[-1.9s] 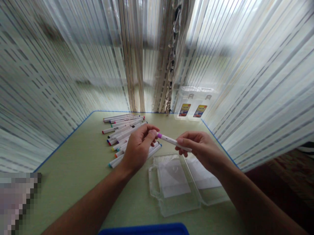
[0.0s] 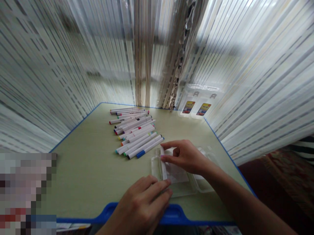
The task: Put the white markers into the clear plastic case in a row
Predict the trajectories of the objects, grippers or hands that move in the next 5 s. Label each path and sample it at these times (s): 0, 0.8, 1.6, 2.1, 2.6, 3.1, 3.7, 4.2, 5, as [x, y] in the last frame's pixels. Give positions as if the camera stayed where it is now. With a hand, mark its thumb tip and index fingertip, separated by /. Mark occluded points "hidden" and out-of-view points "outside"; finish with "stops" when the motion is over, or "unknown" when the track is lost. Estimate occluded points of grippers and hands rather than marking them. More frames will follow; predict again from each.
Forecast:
white marker with purple band: [163, 169] [164, 171] [164, 170] [162, 170] [164, 176] stops
left hand: [166, 202]/[174, 194] [163, 201]/[174, 192] [163, 200]/[171, 193] [173, 205]/[174, 195] [208, 123]/[201, 126] [123, 110]/[125, 111] [126, 114]/[128, 115] [127, 114]/[131, 115] [135, 120]/[135, 121]
right hand: [161, 160]/[159, 151] [161, 160]/[159, 152] [161, 161]/[159, 152] [161, 155]/[160, 148] [169, 144]/[169, 146] [168, 143]/[166, 146] stops

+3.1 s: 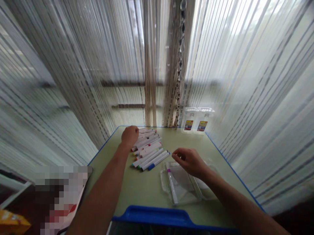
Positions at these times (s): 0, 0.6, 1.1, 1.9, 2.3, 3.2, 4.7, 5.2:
white marker with dark red end: hidden hidden hidden [146, 137] [157, 137] [173, 152] [180, 142] [180, 143]
left hand: [137, 131]/[139, 132] [140, 134]/[141, 135] [140, 134]/[143, 135] [146, 139]/[146, 139] [160, 132]/[160, 137] [177, 145]/[179, 150] [173, 148]/[176, 141] [172, 145]/[176, 144]
right hand: [173, 156]/[172, 159] [173, 157]/[172, 160] [173, 157]/[172, 161] [173, 158]/[172, 161] [175, 151]/[174, 150] [179, 143]/[181, 143] [190, 136]/[191, 139] [190, 137]/[190, 140]

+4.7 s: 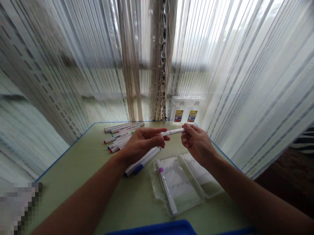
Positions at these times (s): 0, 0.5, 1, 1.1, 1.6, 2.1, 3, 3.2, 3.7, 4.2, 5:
white marker with dark red end: [173, 132] [172, 134] [174, 133] [173, 134] [174, 132] [175, 132] [172, 132] [172, 132] [171, 137] [170, 142] [167, 138]
left hand: [165, 140]/[167, 131] [163, 136]/[168, 134] [167, 142]/[168, 134] [166, 138]/[167, 135] [165, 139]/[166, 132] [164, 135]/[165, 135] [163, 132]/[162, 134] [165, 136]/[164, 134] [168, 139]/[167, 137] [168, 143]/[172, 142] [165, 136]/[166, 137]
right hand: [183, 124]/[185, 128] [183, 124]/[184, 129] [183, 124]/[184, 128] [184, 125]/[185, 129] [183, 124]/[185, 128] [185, 123]/[186, 129] [185, 126]/[185, 130] [184, 125]/[183, 130] [170, 139]/[173, 137] [167, 144]/[170, 144] [169, 141]/[169, 139]

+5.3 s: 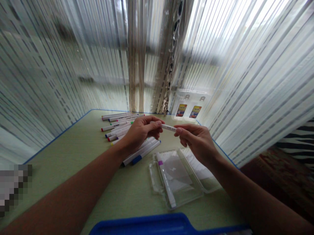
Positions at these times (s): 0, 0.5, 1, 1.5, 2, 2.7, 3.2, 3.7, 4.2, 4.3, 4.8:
white marker with dark red end: [170, 128] [170, 124] [173, 120] [174, 122] [171, 131] [170, 128] [170, 124] [171, 121] [175, 120] [176, 120] [174, 123]
left hand: [164, 124]/[164, 125] [158, 118]/[160, 121] [160, 119]/[163, 118] [163, 123]/[165, 121] [173, 135]/[167, 131] [167, 128]/[168, 128] [160, 122]/[162, 121] [160, 119]/[163, 119] [162, 121]/[168, 116] [164, 122]/[168, 116] [164, 125]/[165, 124]
right hand: [176, 129]/[174, 128] [184, 125]/[179, 123] [190, 117]/[185, 119] [188, 118]/[186, 121] [172, 134]/[175, 134] [173, 131]/[173, 131] [181, 124]/[178, 123] [190, 118]/[185, 120] [190, 117]/[188, 120] [190, 117]/[188, 120] [188, 119]/[187, 122]

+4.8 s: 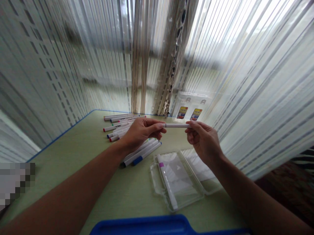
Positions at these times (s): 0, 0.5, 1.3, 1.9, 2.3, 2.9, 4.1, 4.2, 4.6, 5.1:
white marker with dark red end: [175, 125] [174, 131] [171, 132] [170, 126] [171, 124] [175, 123] [171, 134] [170, 133] [170, 129] [170, 125]
left hand: [166, 127]/[166, 126] [170, 132]/[167, 131] [170, 133]/[171, 133] [161, 123]/[162, 124] [158, 121]/[161, 121] [163, 124]/[167, 122] [173, 136]/[173, 137] [171, 134]/[171, 135] [164, 127]/[164, 128] [160, 122]/[161, 124]
right hand: [189, 122]/[188, 125] [176, 133]/[176, 131] [174, 134]/[175, 136] [183, 127]/[178, 127] [187, 123]/[181, 123] [191, 118]/[185, 122] [171, 139]/[173, 138] [172, 137]/[173, 136] [180, 129]/[176, 128] [188, 125]/[182, 124]

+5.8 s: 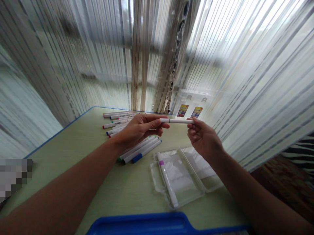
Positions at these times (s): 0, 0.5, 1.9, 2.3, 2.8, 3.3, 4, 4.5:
white marker with dark red end: [177, 121] [175, 123] [172, 133] [170, 129] [169, 124] [171, 122] [175, 121] [174, 123]
left hand: [165, 123]/[168, 119] [164, 125]/[166, 124] [174, 136]/[174, 134] [167, 128]/[168, 129] [160, 121]/[162, 121] [156, 118]/[161, 120] [163, 120]/[168, 120] [163, 123]/[165, 123]
right hand: [192, 118]/[191, 120] [193, 118]/[189, 121] [171, 137]/[175, 137] [174, 132]/[175, 132] [182, 125]/[177, 125] [189, 121]/[180, 121] [191, 120]/[187, 121] [189, 119]/[185, 124]

